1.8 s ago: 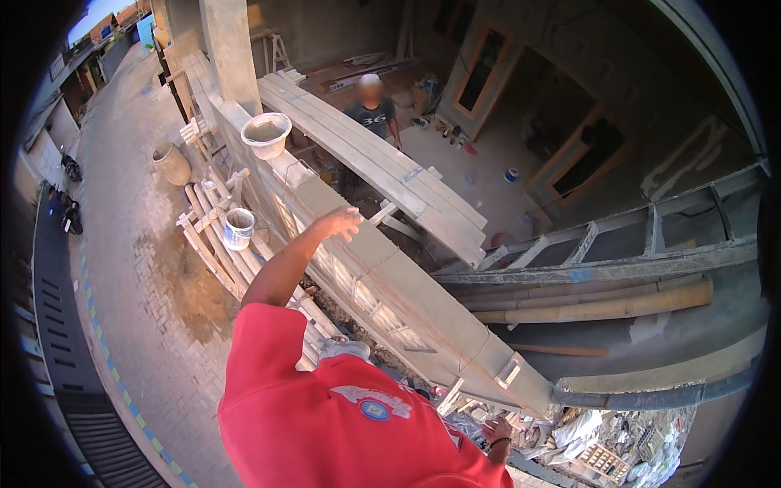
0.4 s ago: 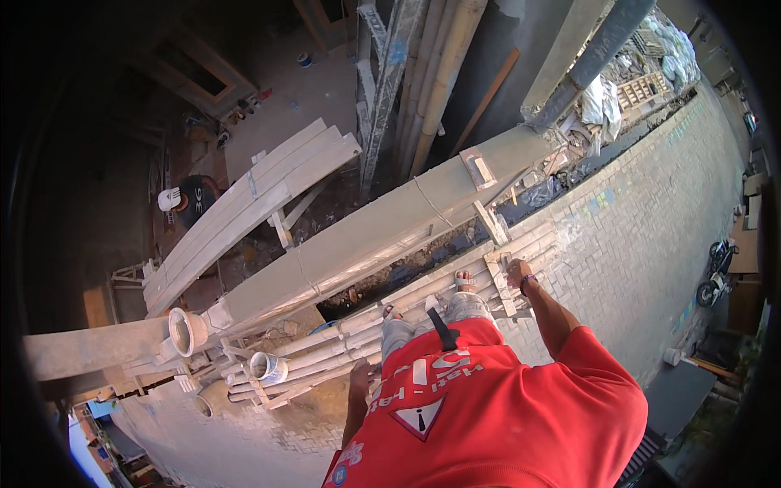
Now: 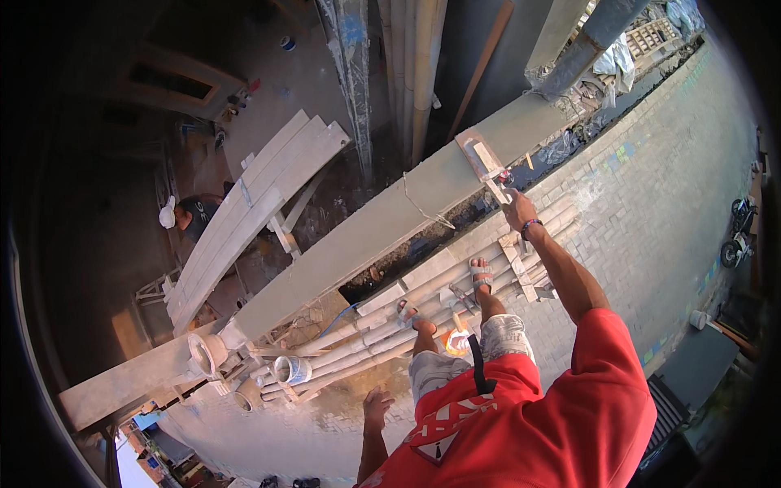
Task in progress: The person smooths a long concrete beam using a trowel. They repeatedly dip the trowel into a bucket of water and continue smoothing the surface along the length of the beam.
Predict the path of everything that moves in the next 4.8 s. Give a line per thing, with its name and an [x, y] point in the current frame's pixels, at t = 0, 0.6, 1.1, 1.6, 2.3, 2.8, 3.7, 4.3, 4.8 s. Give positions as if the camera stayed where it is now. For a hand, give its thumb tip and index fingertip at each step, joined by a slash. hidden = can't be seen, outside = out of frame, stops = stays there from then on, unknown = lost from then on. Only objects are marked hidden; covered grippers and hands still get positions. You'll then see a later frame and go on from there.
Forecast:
rectangular plastering trowel: [480, 155] [464, 187] [479, 176] [487, 157] [500, 158] [506, 146] [500, 167] [476, 163] [510, 157]
left hand: [380, 392]/[379, 387] [422, 405]/[420, 400] [421, 397]/[420, 394] [425, 398]/[425, 395] [417, 388]/[417, 386] [416, 377]/[417, 377] stops
right hand: [505, 206]/[507, 191] [471, 190]/[465, 177] [479, 184]/[474, 171] [486, 161]/[483, 148] [502, 166]/[497, 153] [506, 153]/[501, 141] [506, 178]/[497, 167] [488, 170]/[478, 163] [514, 169]/[508, 160]

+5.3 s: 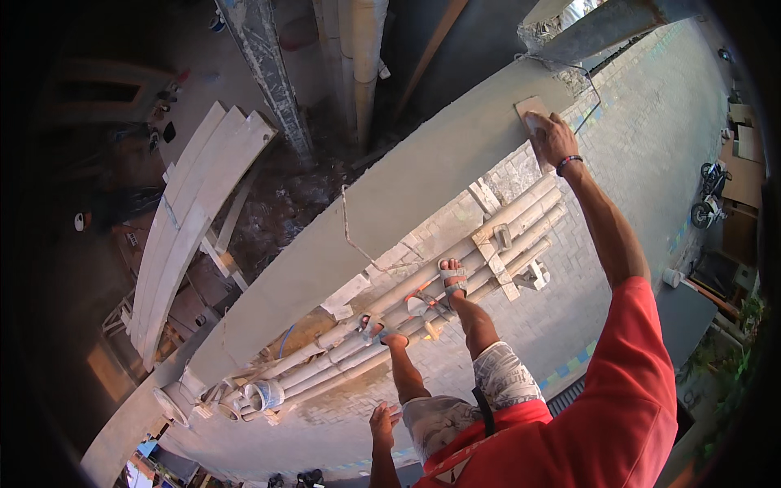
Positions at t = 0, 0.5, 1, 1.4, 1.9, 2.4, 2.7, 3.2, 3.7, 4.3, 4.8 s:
rectangular plastering trowel: [537, 129] [521, 133] [495, 102] [554, 105] [542, 125] [554, 92] [549, 125] [518, 124] [501, 131] [457, 161] [445, 167]
left hand: [385, 407]/[386, 402] [392, 401]/[393, 395] [392, 391]/[391, 385] [389, 395]/[388, 390] [389, 384]/[388, 379] [398, 378]/[397, 373] [397, 382]/[396, 375] [403, 379]/[403, 372] [396, 387]/[398, 381] stops
right hand: [536, 133]/[529, 115] [516, 138]/[507, 119] [496, 101]/[487, 84] [551, 100]/[550, 86] [541, 120]/[538, 109] [553, 85]/[553, 73] [544, 118]/[539, 106] [511, 121]/[504, 102] [487, 131]/[480, 118] [462, 162]/[444, 149] [449, 162]/[431, 152]

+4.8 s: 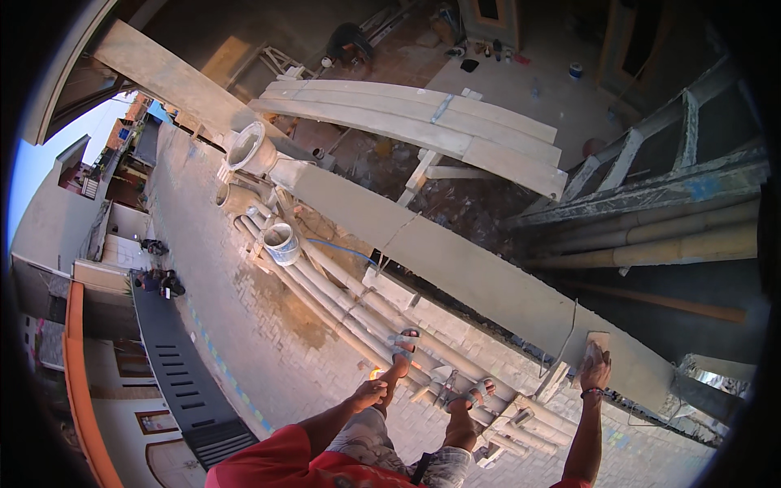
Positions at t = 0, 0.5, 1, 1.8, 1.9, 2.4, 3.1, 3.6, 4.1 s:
rectangular plastering trowel: [594, 357] [594, 360] [592, 362] [606, 352] [588, 361] [507, 435] [448, 384] [451, 382] [460, 395]
left hand: [385, 389]/[388, 386] [384, 394]/[386, 389] [387, 390]/[387, 387] [385, 387]/[386, 383] [386, 389]/[388, 385] [398, 387]/[401, 379] [425, 374]/[426, 364] [442, 387]/[442, 378] [452, 393]/[452, 388]
right hand: [598, 359]/[602, 343] [594, 364]/[596, 347] [593, 367]/[594, 350] [609, 351]/[615, 334] [587, 364]/[591, 346] [509, 432]/[514, 419] [450, 384]/[459, 366] [453, 380]/[464, 363] [462, 394]/[472, 374]

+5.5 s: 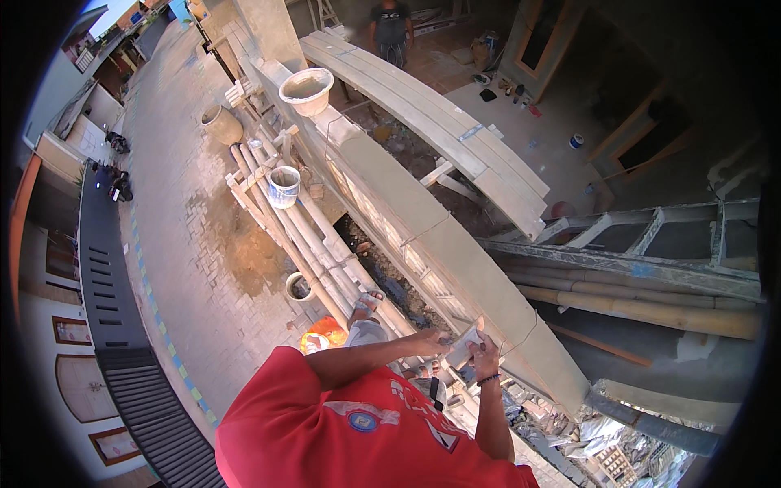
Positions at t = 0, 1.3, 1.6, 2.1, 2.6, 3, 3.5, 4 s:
rectangular plastering trowel: [464, 349] [461, 366] [490, 334] [512, 319] [515, 326] [508, 314] [484, 310] [504, 327]
left hand: [450, 348]/[448, 341] [415, 360]/[419, 351] [315, 325]/[315, 322] [285, 339]/[285, 338] [285, 324]/[284, 324] [290, 325]/[287, 324] [292, 317]/[290, 316] [300, 307]/[298, 306]
right hand: [468, 344]/[476, 332] [451, 377]/[465, 375] [483, 345]/[496, 347] [507, 325]/[525, 320] [506, 329]/[524, 326] [499, 319]/[516, 313] [482, 318]/[498, 308] [492, 330]/[510, 326]

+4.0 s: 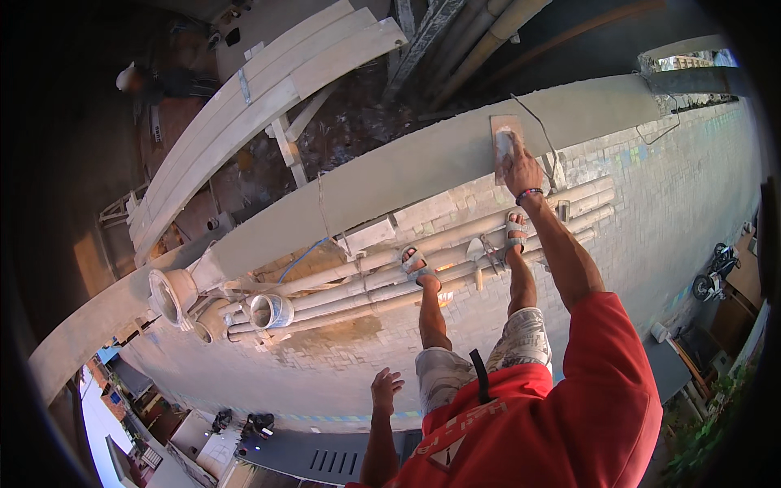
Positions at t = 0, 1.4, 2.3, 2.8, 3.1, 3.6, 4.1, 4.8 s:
rectangular plastering trowel: [508, 149] [474, 153] [518, 184] [514, 160] [528, 152] [505, 135] [488, 147] [516, 178]
left hand: [389, 373]/[388, 368] [384, 357]/[383, 352] [385, 349]/[383, 344] [386, 343]/[384, 337] [386, 343]/[384, 337] [386, 340]/[384, 335] [386, 345]/[385, 341] [389, 337]/[388, 332]
right hand: [504, 166]/[510, 139] [477, 174]/[478, 146] [511, 192]/[519, 166] [512, 175]/[525, 150] [523, 163]/[538, 142] [502, 151]/[511, 129] [497, 156]/[497, 129] [513, 191]/[521, 166]

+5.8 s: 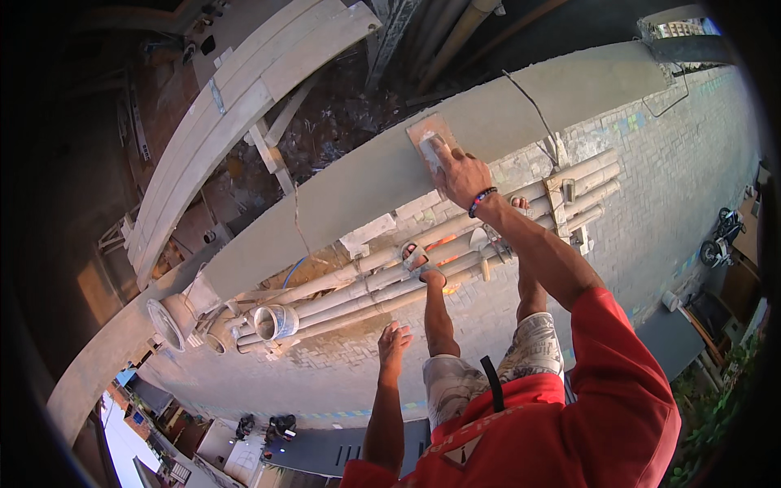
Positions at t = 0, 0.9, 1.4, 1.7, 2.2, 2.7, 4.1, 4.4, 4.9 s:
rectangular plastering trowel: [438, 150] [492, 164] [494, 144] [529, 153] [524, 151] [500, 181] [525, 159] [528, 160] [525, 167]
left hand: [399, 330]/[397, 323] [396, 335]/[395, 329] [398, 326]/[396, 320] [400, 327]/[399, 321] [400, 322]/[399, 316] [390, 317]/[388, 311] [415, 307]/[411, 303] stops
right hand: [448, 163]/[448, 133] [491, 177]/[488, 148] [495, 166]/[495, 135] [525, 165]/[534, 138] [519, 168]/[530, 139] [502, 188]/[509, 157] [520, 171]/[530, 142] [525, 172]/[537, 144] [521, 175]/[534, 149]

